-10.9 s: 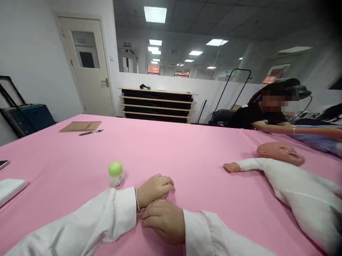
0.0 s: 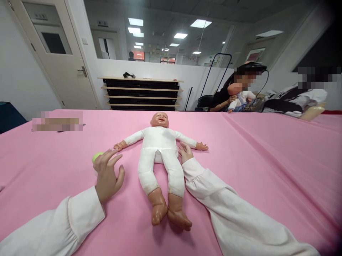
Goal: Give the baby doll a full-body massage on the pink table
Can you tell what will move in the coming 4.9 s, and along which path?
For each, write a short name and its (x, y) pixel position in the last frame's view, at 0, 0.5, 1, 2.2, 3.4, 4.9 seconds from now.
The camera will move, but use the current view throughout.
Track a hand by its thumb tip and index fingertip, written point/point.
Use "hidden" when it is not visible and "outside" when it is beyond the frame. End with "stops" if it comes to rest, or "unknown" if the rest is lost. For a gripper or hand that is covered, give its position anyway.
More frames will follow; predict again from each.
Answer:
left hand: (121, 167)/(122, 156) (148, 126)/(141, 119) (156, 113)/(153, 111) (160, 117)/(158, 111) (157, 115)/(158, 111) (159, 117)/(157, 112)
right hand: (180, 141)/(179, 141) (175, 113)/(176, 108) (164, 113)/(163, 112) (163, 116)/(164, 112) stops

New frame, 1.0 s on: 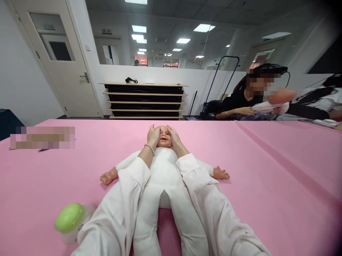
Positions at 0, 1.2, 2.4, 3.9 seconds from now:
left hand: (159, 127)/(155, 124) (163, 134)/(161, 125) (160, 131)/(161, 125) (162, 134)/(159, 126)
right hand: (169, 127)/(167, 125) (168, 133)/(169, 126) stops

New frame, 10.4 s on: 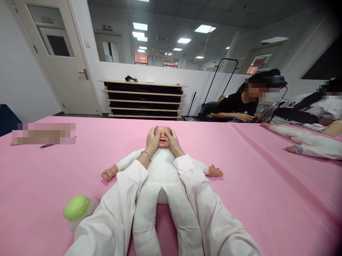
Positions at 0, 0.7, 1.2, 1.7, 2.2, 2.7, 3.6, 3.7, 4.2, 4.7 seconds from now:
left hand: (158, 131)/(158, 126) (160, 131)/(158, 126) (155, 132)/(158, 126) (157, 131)/(158, 127) (163, 143)/(157, 131) (160, 141)/(157, 132) stops
right hand: (166, 131)/(167, 127) (166, 131)/(167, 127) (170, 133)/(167, 127) (171, 132)/(170, 128) (161, 145)/(170, 131) (166, 143)/(170, 134) stops

